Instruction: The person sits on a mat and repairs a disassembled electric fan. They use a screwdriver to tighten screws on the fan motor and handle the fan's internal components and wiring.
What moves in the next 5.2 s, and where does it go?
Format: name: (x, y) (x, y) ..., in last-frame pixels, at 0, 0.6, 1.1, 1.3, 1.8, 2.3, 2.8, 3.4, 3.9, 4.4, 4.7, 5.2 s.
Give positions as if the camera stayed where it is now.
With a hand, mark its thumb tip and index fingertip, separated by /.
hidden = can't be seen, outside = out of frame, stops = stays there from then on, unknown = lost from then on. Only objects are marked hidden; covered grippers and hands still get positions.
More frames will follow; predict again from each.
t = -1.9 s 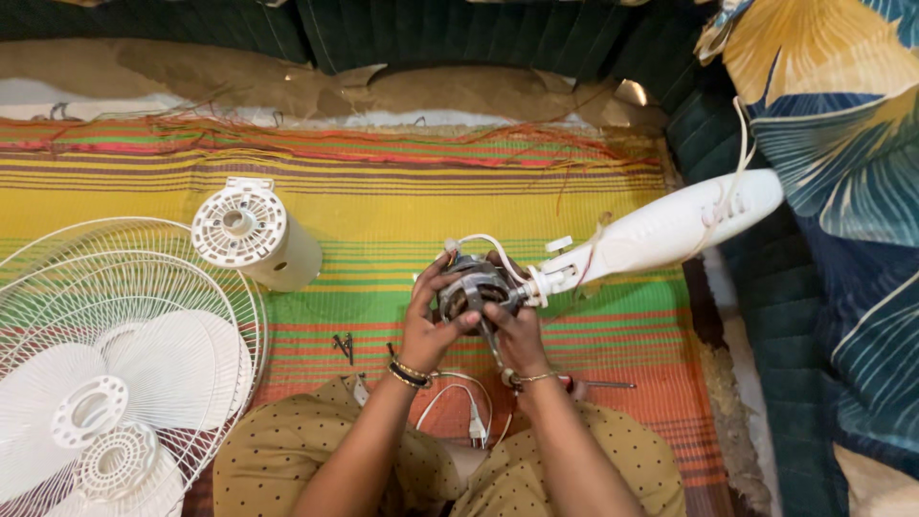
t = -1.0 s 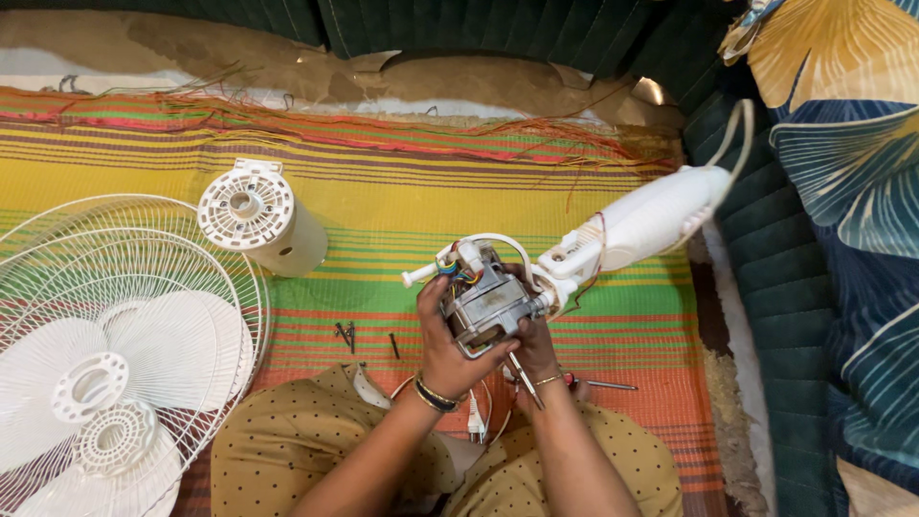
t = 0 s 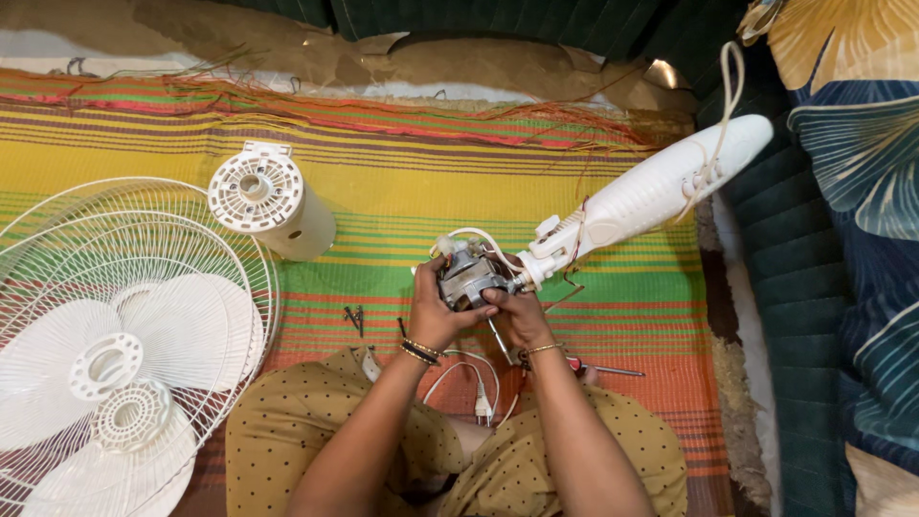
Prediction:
fan motor with white stand column: (577, 236) (586, 229) (591, 231) (582, 229) (554, 221) (544, 227) (495, 234) (474, 232) (469, 239) (417, 223) (369, 251) (351, 251)
left hand: (493, 311)/(441, 260) (485, 313)/(440, 263) (479, 310)/(443, 256) (488, 308)/(438, 261) (499, 320)/(471, 273) (487, 324)/(459, 280) (469, 351)/(444, 295) (467, 355)/(443, 296) (455, 358)/(439, 298) (448, 313)/(446, 279) (441, 309)/(461, 284) (440, 312)/(449, 289)
right hand: (487, 294)/(490, 258) (481, 296)/(485, 245) (476, 294)/(486, 253) (482, 290)/(493, 252) (483, 293)/(483, 276) (476, 298)/(475, 283) (453, 339)/(450, 293) (477, 336)/(480, 300) (465, 343)/(468, 309) (457, 334)/(476, 298) (449, 337)/(467, 299) (444, 344)/(467, 303)

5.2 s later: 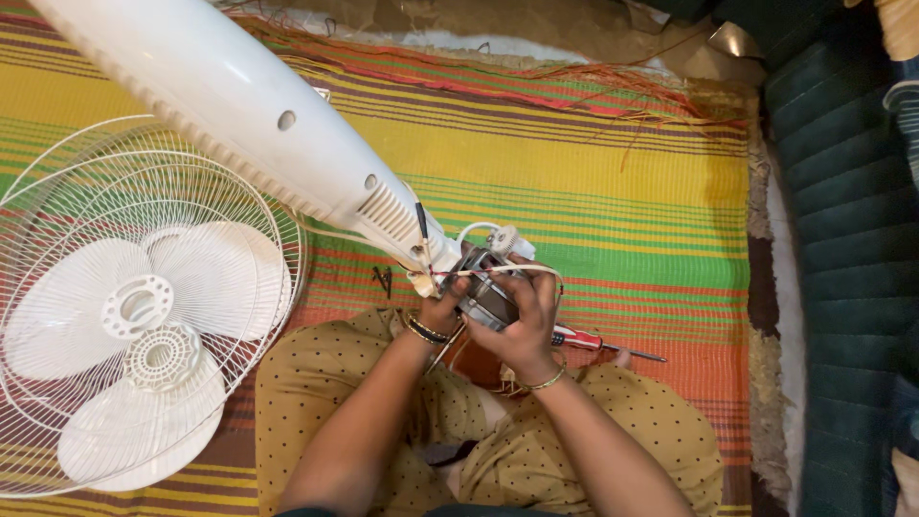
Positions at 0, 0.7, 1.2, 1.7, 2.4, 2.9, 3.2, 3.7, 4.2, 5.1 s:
fan motor with white stand column: (376, 210) (317, 245) (301, 235) (304, 261) (352, 194) (322, 199) (330, 195) (346, 186) (364, 197) (367, 174)
left hand: (465, 281)/(475, 257) (443, 292)/(440, 239) (426, 285)/(438, 238) (438, 302)/(443, 242) (441, 274)/(464, 254) (420, 286)/(459, 252) (422, 282)/(457, 262) (435, 266)/(460, 249) (449, 301)/(460, 270) (464, 275)/(475, 263)
right hand: (468, 315)/(497, 275) (452, 339)/(504, 270) (463, 327)/(498, 268) (480, 327)/(504, 277) (460, 348)/(513, 273) (456, 381)/(515, 304) (464, 358)/(505, 299) (479, 339)/(513, 295) (502, 333)/(528, 294) (501, 304)/(482, 267)

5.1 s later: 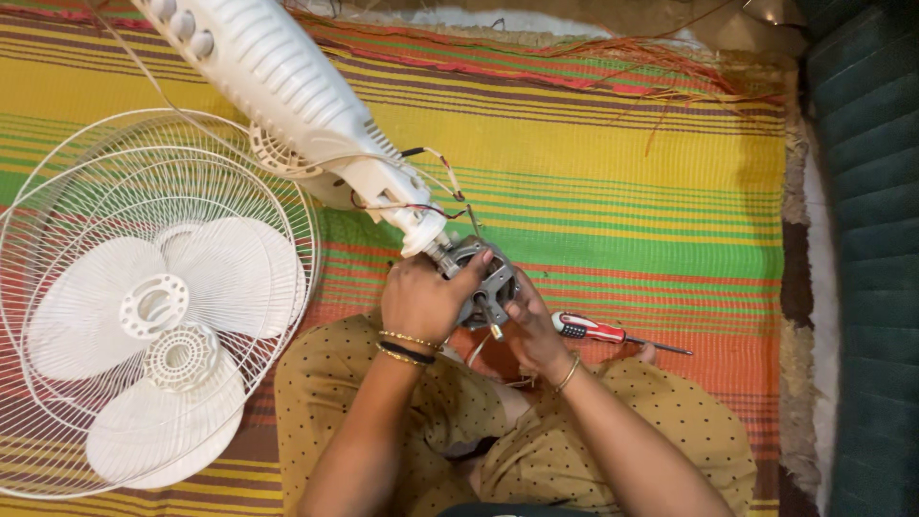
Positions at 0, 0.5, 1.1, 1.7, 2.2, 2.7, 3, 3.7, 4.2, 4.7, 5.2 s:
fan motor with white stand column: (370, 169) (370, 168) (415, 162) (422, 174) (428, 175) (427, 174) (426, 172) (425, 170) (427, 173) (427, 170) (427, 165)
left hand: (475, 275)/(486, 261) (480, 269)/(463, 258) (500, 267)/(486, 255) (491, 263)/(502, 244) (501, 276)/(489, 257) (493, 278)/(487, 253) (494, 281)/(486, 243) (494, 280)/(483, 233) (501, 287)/(490, 236) (503, 271)/(491, 243) (502, 252)/(503, 227)
right hand: (513, 305)/(493, 262) (497, 324)/(498, 253) (496, 296)/(513, 261) (495, 294)/(512, 271) (514, 275)/(514, 261) (511, 276)/(520, 256) (513, 280)/(521, 247) (512, 271)/(522, 241) (549, 249)/(521, 239) (539, 244)/(517, 241) (529, 277)/(527, 275)

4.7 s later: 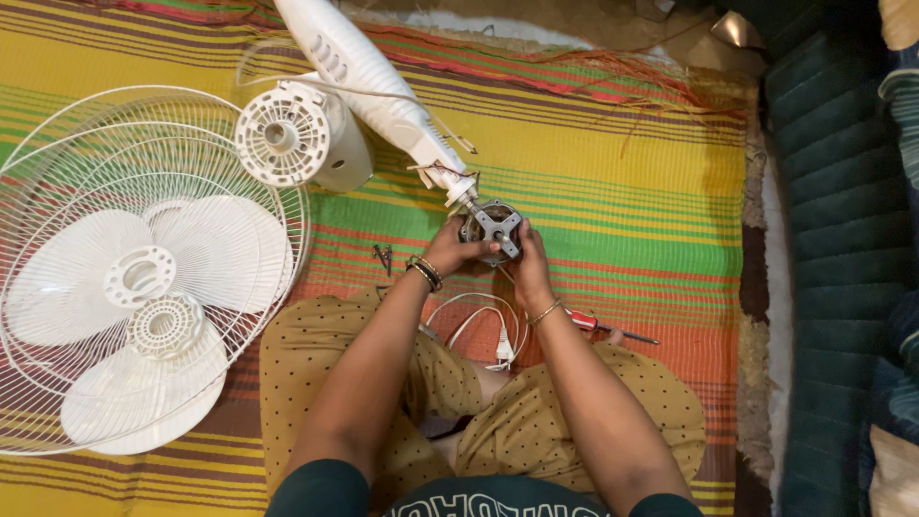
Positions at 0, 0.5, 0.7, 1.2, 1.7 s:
left hand: (495, 247)/(483, 223) (495, 229)/(496, 208) (507, 229)/(494, 211) (503, 234)/(493, 214) (503, 249)/(498, 214)
right hand: (529, 222)/(508, 221) (518, 257)/(515, 256) (463, 291)/(462, 285) (451, 282)/(460, 276) (571, 233)/(580, 220)

